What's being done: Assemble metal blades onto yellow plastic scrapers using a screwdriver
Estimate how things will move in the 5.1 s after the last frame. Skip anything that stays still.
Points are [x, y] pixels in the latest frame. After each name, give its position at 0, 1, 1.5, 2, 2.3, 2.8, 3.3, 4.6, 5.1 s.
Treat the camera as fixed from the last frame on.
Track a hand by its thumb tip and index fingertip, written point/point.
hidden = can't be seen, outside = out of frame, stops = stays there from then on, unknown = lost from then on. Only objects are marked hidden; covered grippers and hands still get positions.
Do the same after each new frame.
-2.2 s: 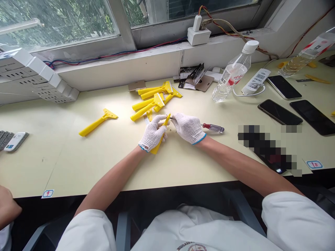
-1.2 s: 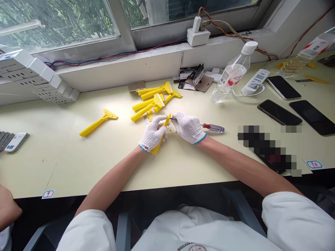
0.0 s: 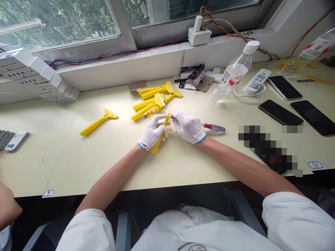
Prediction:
right hand: [170, 125]/[173, 117] [173, 119]/[173, 117] [170, 125]/[172, 117] [169, 124]/[172, 117] [169, 124]/[171, 116] [169, 123]/[171, 117] [169, 123]/[172, 117] [179, 120]/[183, 127] [177, 122]/[175, 122]

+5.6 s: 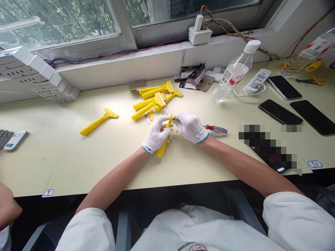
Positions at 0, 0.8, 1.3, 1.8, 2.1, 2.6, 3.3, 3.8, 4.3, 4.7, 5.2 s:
yellow plastic scraper: [165, 136] [165, 132] [164, 133] [161, 126] [162, 127] [165, 118] [137, 99] [130, 104] stops
yellow plastic scraper: [98, 121] [98, 121] [98, 121] [98, 121] [98, 121] [98, 121] [98, 121] [100, 122] [108, 114] [134, 118] [141, 125]
red-handled screwdriver: [207, 127] [211, 131] [210, 126] [216, 121] [215, 122] [216, 122] [216, 121] [214, 122] stops
flat metal blade: hidden hidden hidden [148, 117] [148, 117] [148, 117] [148, 117] [148, 117] [148, 117] [149, 122] [169, 143]
yellow plastic clamp plate: [151, 115] [151, 115] [151, 115] [151, 115] [151, 115] [151, 115] [151, 115] [151, 115] [151, 115] [151, 118] [172, 137]
left hand: [172, 130]/[172, 119] [170, 130]/[173, 119] [170, 128]/[168, 116] [161, 131]/[166, 116] [160, 131]/[166, 122] [155, 125]/[157, 121] [132, 111]/[130, 101] [112, 115]/[108, 110] [115, 108]/[109, 103] [129, 107]/[129, 104] [140, 112]/[140, 110]
right hand: [169, 123]/[171, 118] [175, 121]/[177, 122] [178, 119]/[177, 118] [189, 113]/[186, 110] [187, 114]/[185, 112] [185, 115]/[183, 110] [179, 115]/[183, 109] [174, 127]/[172, 117] [151, 146]/[148, 128] [148, 152]/[148, 129] [182, 176]/[172, 150]

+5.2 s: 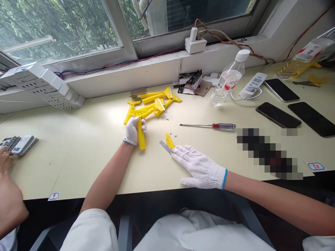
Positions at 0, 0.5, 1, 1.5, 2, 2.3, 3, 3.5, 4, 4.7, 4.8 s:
yellow plastic scraper: [140, 130] [144, 134] [149, 135] [153, 135] [153, 134] [153, 135] [154, 136] [156, 144] stops
flat metal blade: [166, 147] [166, 140] [163, 138] [165, 137] [165, 138] [166, 139] [165, 141] [169, 125] [166, 131] stops
yellow plastic clamp plate: [170, 142] [165, 130] [165, 129] [165, 129] [165, 129] [165, 129] [165, 129] hidden hidden hidden hidden
left hand: [140, 118]/[141, 116] [146, 120]/[144, 119] [152, 118]/[149, 119] [159, 123]/[157, 123] [159, 123]/[157, 124] [159, 123]/[157, 123] [161, 126]/[160, 125] [167, 133]/[168, 130] [170, 134]/[171, 134] [169, 132]/[168, 135] [169, 133]/[169, 135]
right hand: [181, 179]/[171, 153] [178, 155]/[170, 137] [171, 136]/[173, 136] [175, 135]/[174, 134] [176, 136]/[177, 136] [178, 137]/[178, 137] [175, 137]/[173, 139] [177, 126]/[178, 130] [173, 135]/[174, 137] stops

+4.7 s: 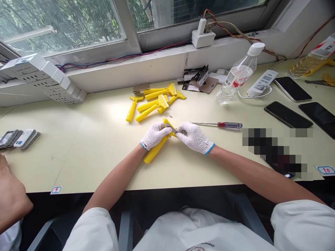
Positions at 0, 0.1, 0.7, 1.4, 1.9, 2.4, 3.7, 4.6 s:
left hand: [173, 130]/[172, 132] [173, 130]/[172, 132] [173, 131]/[174, 132] [174, 133]/[174, 136] [174, 133]/[174, 135] [175, 133]/[174, 135] [174, 136]/[173, 138] [176, 136]/[171, 144]
right hand: [177, 133]/[179, 135] [177, 133]/[179, 135] [178, 133]/[179, 136] [177, 134]/[180, 136] [177, 135]/[182, 139] [178, 139]/[180, 142] [181, 128]/[183, 135] [178, 131]/[182, 136]

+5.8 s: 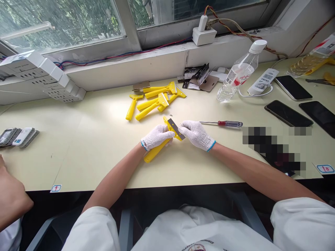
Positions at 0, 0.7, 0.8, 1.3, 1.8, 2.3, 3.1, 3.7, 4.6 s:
yellow plastic scraper: [163, 142] [155, 134] [155, 134] [156, 134] [156, 134] [157, 135] [158, 138] [161, 144] [161, 145]
flat metal blade: [176, 129] [161, 115] [161, 116] [163, 116] [164, 117] [165, 117] [169, 121] [174, 129] hidden
yellow plastic clamp plate: hidden [168, 128] [166, 130] [168, 146] [170, 139] [187, 122] [184, 120] [176, 127] [176, 131]
left hand: [177, 135]/[170, 142] [162, 118]/[161, 122] [163, 119]/[161, 122] [164, 120]/[161, 123] [165, 121]/[162, 124] [167, 121]/[164, 124] [170, 126]/[168, 130] [176, 135]/[172, 142] [176, 135]/[174, 141]
right hand: [179, 128]/[183, 135] [171, 144]/[166, 132] [171, 147]/[167, 140] [171, 148]/[173, 143] [173, 142]/[175, 139] [187, 120]/[184, 123] [184, 119]/[185, 120] [178, 128]/[182, 131] [176, 132]/[181, 134]

